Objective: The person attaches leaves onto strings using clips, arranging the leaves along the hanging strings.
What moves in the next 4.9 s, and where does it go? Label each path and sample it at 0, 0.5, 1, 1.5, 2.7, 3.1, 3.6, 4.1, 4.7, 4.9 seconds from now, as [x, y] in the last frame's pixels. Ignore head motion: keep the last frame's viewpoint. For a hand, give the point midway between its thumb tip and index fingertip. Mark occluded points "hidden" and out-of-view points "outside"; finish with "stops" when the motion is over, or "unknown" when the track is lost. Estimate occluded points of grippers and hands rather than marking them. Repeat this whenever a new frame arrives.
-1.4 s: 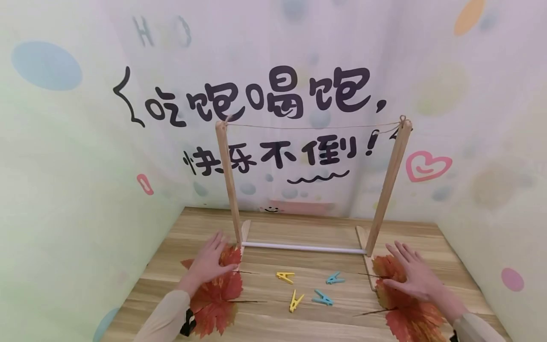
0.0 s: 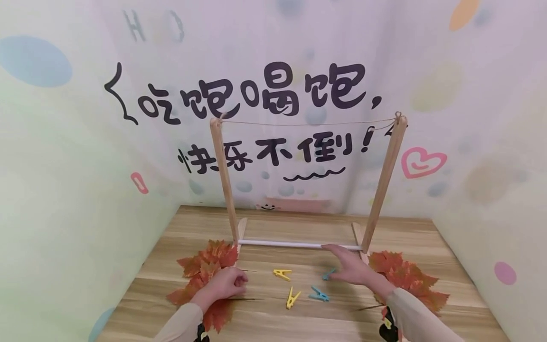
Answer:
red-orange leaf: [209, 306] [209, 306] [209, 306] [204, 299] [210, 288] [209, 276] [223, 260] [244, 230] [249, 205] [249, 197]
yellow clothespin: [292, 298] [292, 298] [292, 298] [292, 297] [293, 289] [296, 281] [305, 270] [308, 256] [308, 233] [305, 225]
left hand: [246, 285] [249, 294] [247, 297] [247, 297] [242, 271] [236, 243] [238, 222] [245, 196] [246, 169] [246, 161]
right hand: [324, 261] [301, 272] [292, 287] [293, 291] [297, 285] [301, 279] [308, 267] [311, 254] [310, 231] [308, 224]

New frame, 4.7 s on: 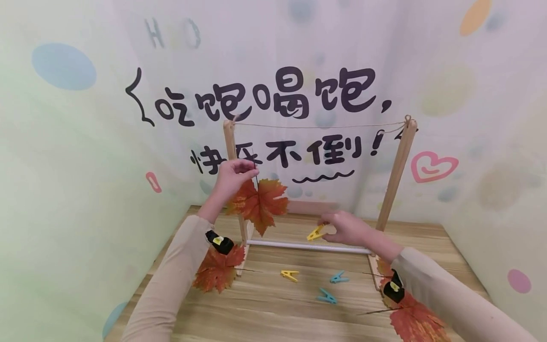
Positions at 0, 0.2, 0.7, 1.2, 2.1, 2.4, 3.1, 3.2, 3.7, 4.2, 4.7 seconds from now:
red-orange leaf: [260, 202] [260, 195] [262, 185] [264, 182] [264, 182] [264, 181] [263, 180] stops
yellow clothespin: [316, 233] [313, 226] [300, 196] [287, 175] [273, 137] [269, 127] [266, 125] [265, 123] [264, 123] stops
left hand: [256, 169] [256, 162] [256, 149] [259, 144] stops
right hand: [318, 231] [316, 224] [304, 196] [292, 174] [279, 138] [275, 130] [272, 124] [271, 123] [269, 122] stops

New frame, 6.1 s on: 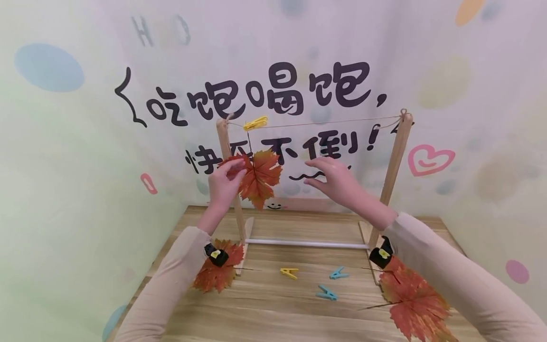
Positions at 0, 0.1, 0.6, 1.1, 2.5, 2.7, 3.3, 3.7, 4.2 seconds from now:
left hand: [244, 165] [244, 170] [242, 197] [242, 223] [246, 266] [246, 267] [246, 269] [247, 263] [243, 254]
right hand: [303, 173] [306, 179] [317, 216] [320, 243] [296, 271] [294, 273] [291, 275] [292, 275] [299, 272]

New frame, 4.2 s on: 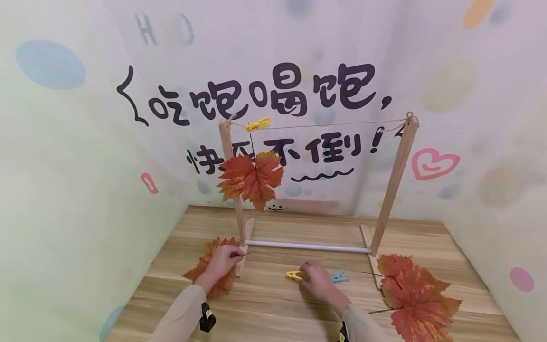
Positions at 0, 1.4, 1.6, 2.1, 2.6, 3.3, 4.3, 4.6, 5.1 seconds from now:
red-orange leaf: [213, 268] [260, 257] [263, 252] [272, 240] [279, 226] [286, 204] [282, 182] stops
yellow clothespin: [294, 276] [303, 239] [305, 231] [309, 213] [309, 196] [303, 164] [298, 145] [296, 138] [298, 129]
left hand: [244, 256] [260, 231] [264, 228] [272, 216] [280, 201] [287, 175] [282, 149] [283, 146] [284, 143]
right hand: [300, 274] [308, 239] [310, 230] [315, 213] [315, 197] [311, 165] [307, 146] [303, 140] [307, 129]

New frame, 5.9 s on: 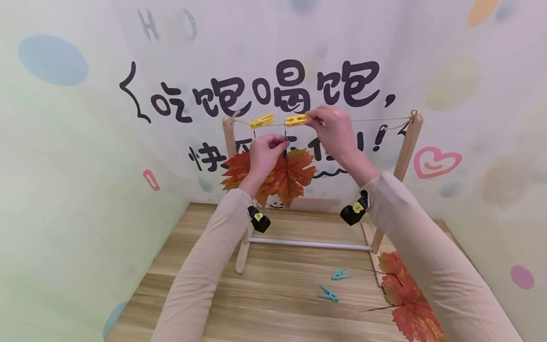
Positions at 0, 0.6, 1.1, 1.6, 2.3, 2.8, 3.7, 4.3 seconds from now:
left hand: [287, 140] [288, 140] [288, 140] [289, 139] [282, 139] [287, 150] [306, 186] [326, 214]
right hand: [304, 118] [301, 121] [299, 120] [302, 116] [317, 129] [328, 155] [353, 210] [368, 231]

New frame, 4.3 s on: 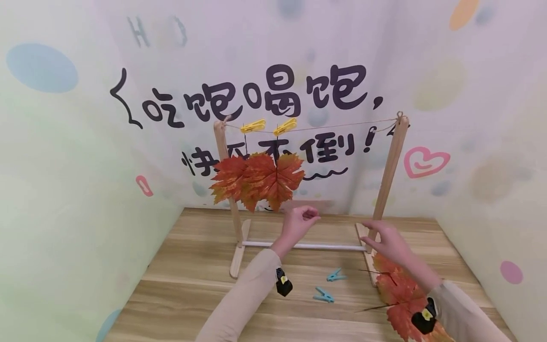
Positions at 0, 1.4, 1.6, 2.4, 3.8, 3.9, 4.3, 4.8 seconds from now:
red-orange leaf: [412, 309] [412, 309] [412, 309] [413, 308] [409, 319] [408, 318] [399, 313] [368, 300]
left hand: [318, 215] [360, 272] [362, 281] [373, 316] [365, 300] [366, 297] [362, 285] [343, 259]
right hand: [360, 231] [383, 272] [383, 274] [379, 276] [379, 272] [379, 271] [377, 265] [365, 250]

